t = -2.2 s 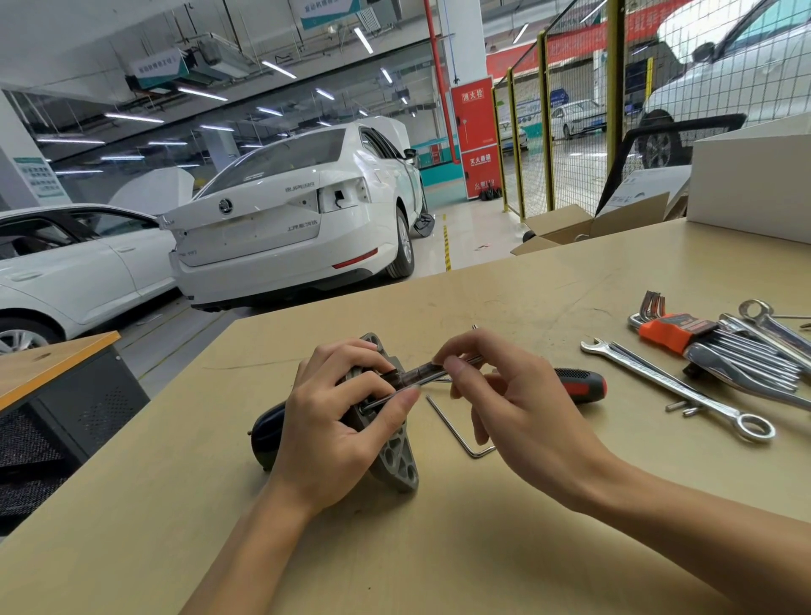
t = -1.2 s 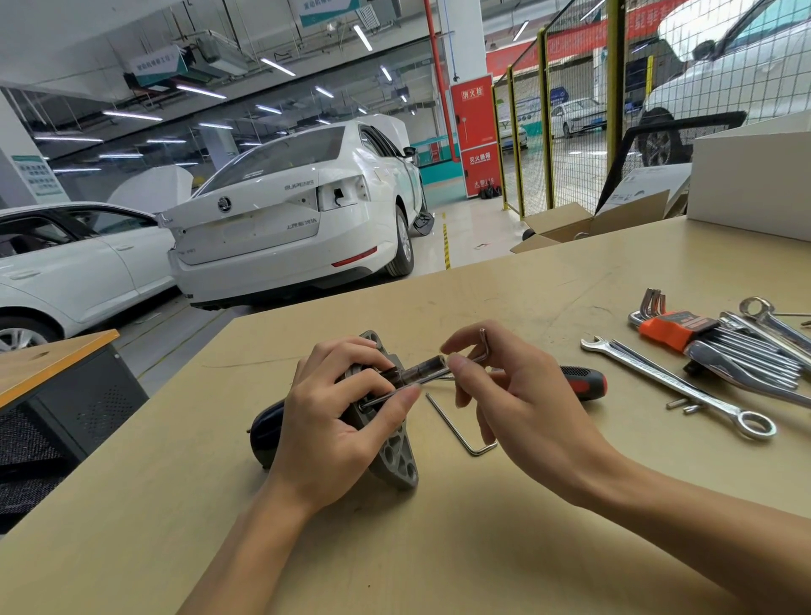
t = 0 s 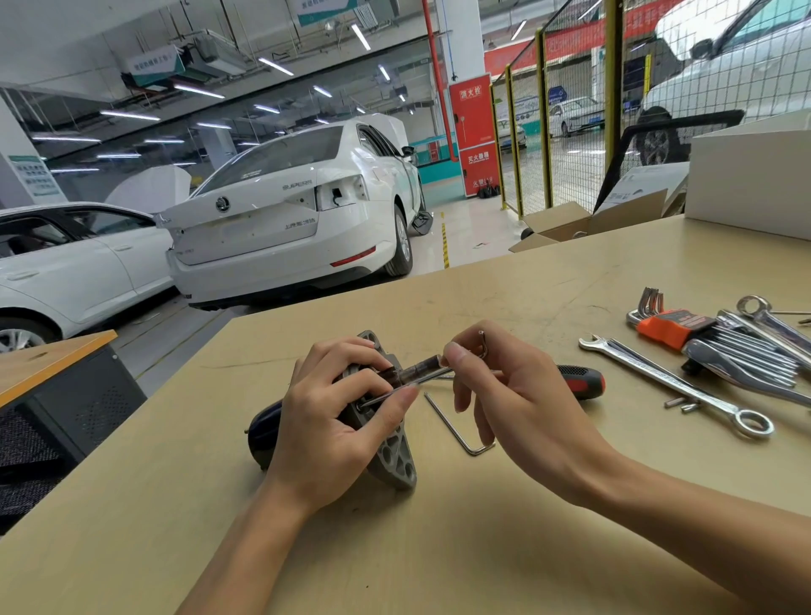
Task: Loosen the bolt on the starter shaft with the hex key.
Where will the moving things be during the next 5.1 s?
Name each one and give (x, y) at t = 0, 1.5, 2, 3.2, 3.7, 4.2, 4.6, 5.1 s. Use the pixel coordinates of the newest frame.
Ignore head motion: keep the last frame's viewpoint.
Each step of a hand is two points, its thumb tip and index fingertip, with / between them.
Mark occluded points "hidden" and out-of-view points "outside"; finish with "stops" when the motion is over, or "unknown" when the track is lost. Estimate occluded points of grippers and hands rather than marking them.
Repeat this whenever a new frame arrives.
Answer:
right hand: (446, 345)/(444, 367) (471, 321)/(435, 363) (475, 336)/(432, 356) (475, 358)/(439, 369) (472, 351)/(456, 367) (466, 342)/(444, 351) (467, 348)/(438, 366) (460, 345)/(437, 353)

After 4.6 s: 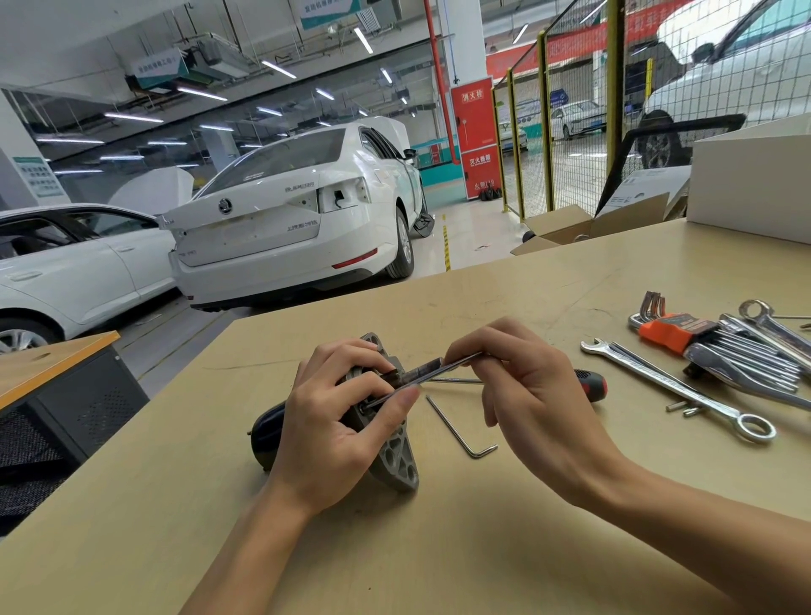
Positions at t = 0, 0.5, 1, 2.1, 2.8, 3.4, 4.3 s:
right hand: (469, 351)/(440, 368) (462, 347)/(439, 355) (466, 341)/(454, 337) (462, 341)/(447, 354) (455, 348)/(444, 360) stops

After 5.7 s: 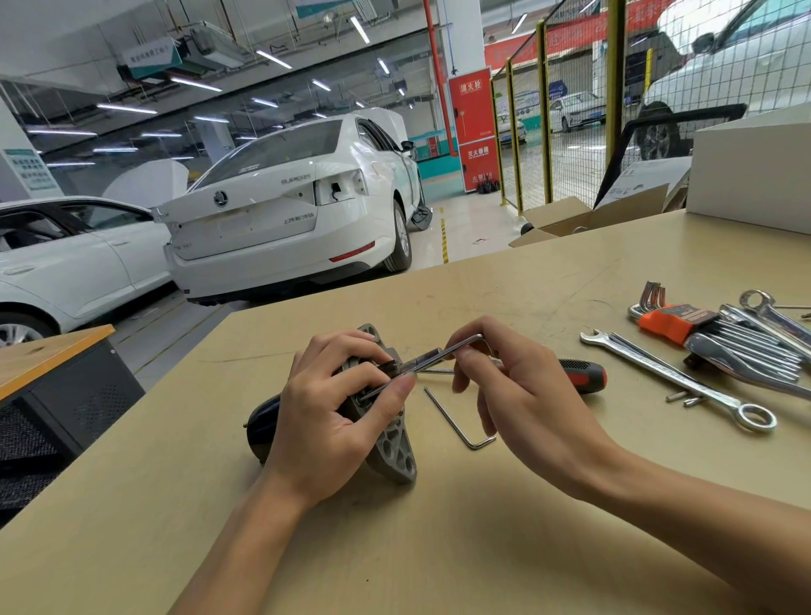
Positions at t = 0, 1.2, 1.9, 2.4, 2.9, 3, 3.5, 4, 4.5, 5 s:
right hand: (453, 344)/(441, 357) (453, 345)/(442, 359) (457, 345)/(443, 361) (454, 348)/(444, 363) (456, 346)/(444, 365) (458, 347)/(446, 365) (469, 347)/(444, 360) (470, 349)/(472, 386) (448, 337)/(449, 364) (480, 348)/(452, 370)

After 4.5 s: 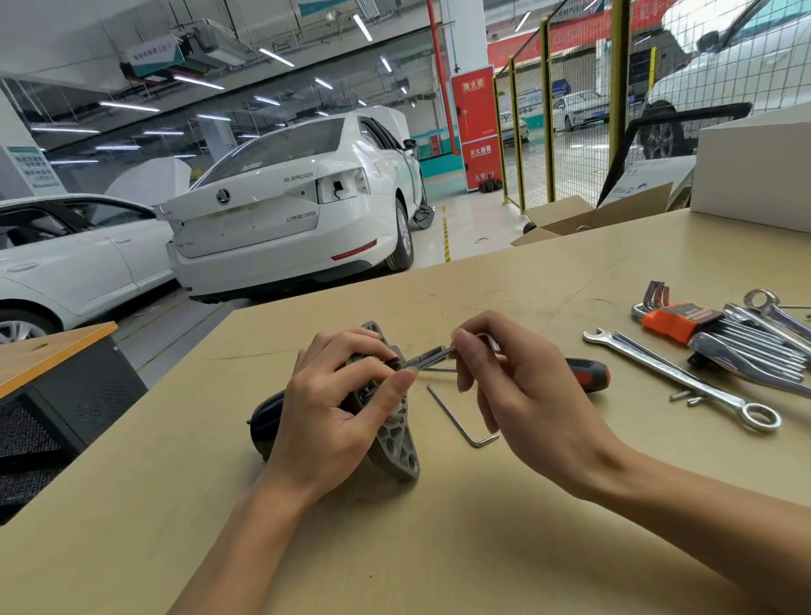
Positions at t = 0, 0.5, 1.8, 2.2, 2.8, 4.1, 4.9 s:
right hand: (451, 334)/(452, 361) (483, 345)/(455, 367) (479, 317)/(462, 364) (476, 352)/(454, 390) (470, 308)/(459, 388) (484, 351)/(446, 371) (471, 332)/(457, 383)

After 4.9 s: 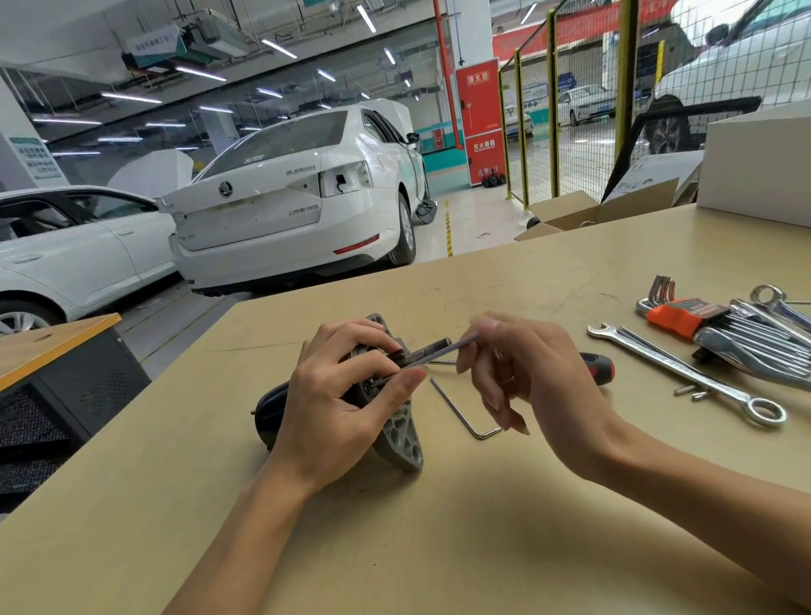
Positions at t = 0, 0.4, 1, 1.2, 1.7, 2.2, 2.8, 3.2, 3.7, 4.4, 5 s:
right hand: (478, 322)/(463, 374) (479, 336)/(447, 349) (481, 351)/(453, 378) (479, 345)/(448, 366) (476, 312)/(462, 380) (476, 345)/(446, 362) (471, 329)/(460, 385) (473, 345)/(442, 365) (464, 327)/(460, 389) (479, 303)/(467, 375) (473, 330)/(449, 343)

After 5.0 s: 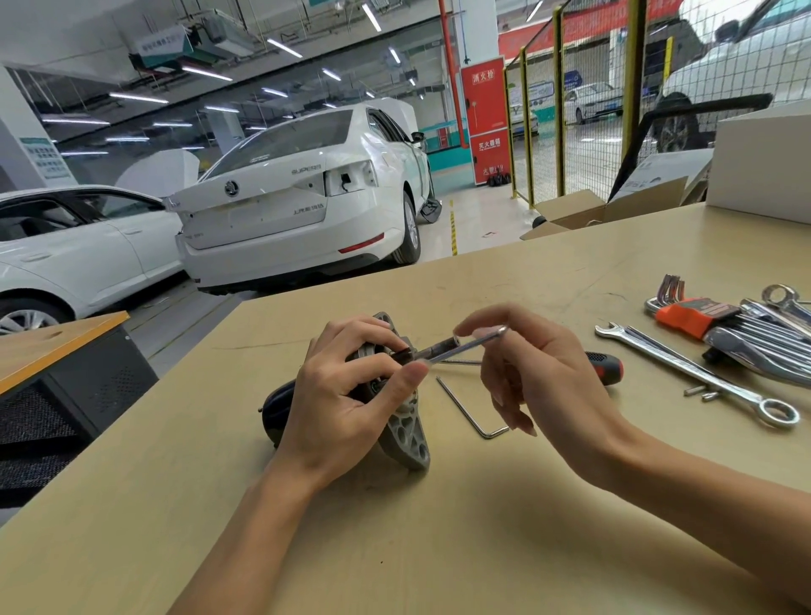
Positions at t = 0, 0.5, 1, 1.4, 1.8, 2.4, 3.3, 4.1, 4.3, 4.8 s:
right hand: (480, 330)/(456, 343) (478, 344)/(459, 374) (475, 324)/(461, 338) (484, 292)/(474, 385) (490, 347)/(463, 382) (484, 299)/(469, 383) (477, 299)/(470, 385) (487, 310)/(465, 350) (481, 295)/(469, 386) (486, 354)/(456, 378)

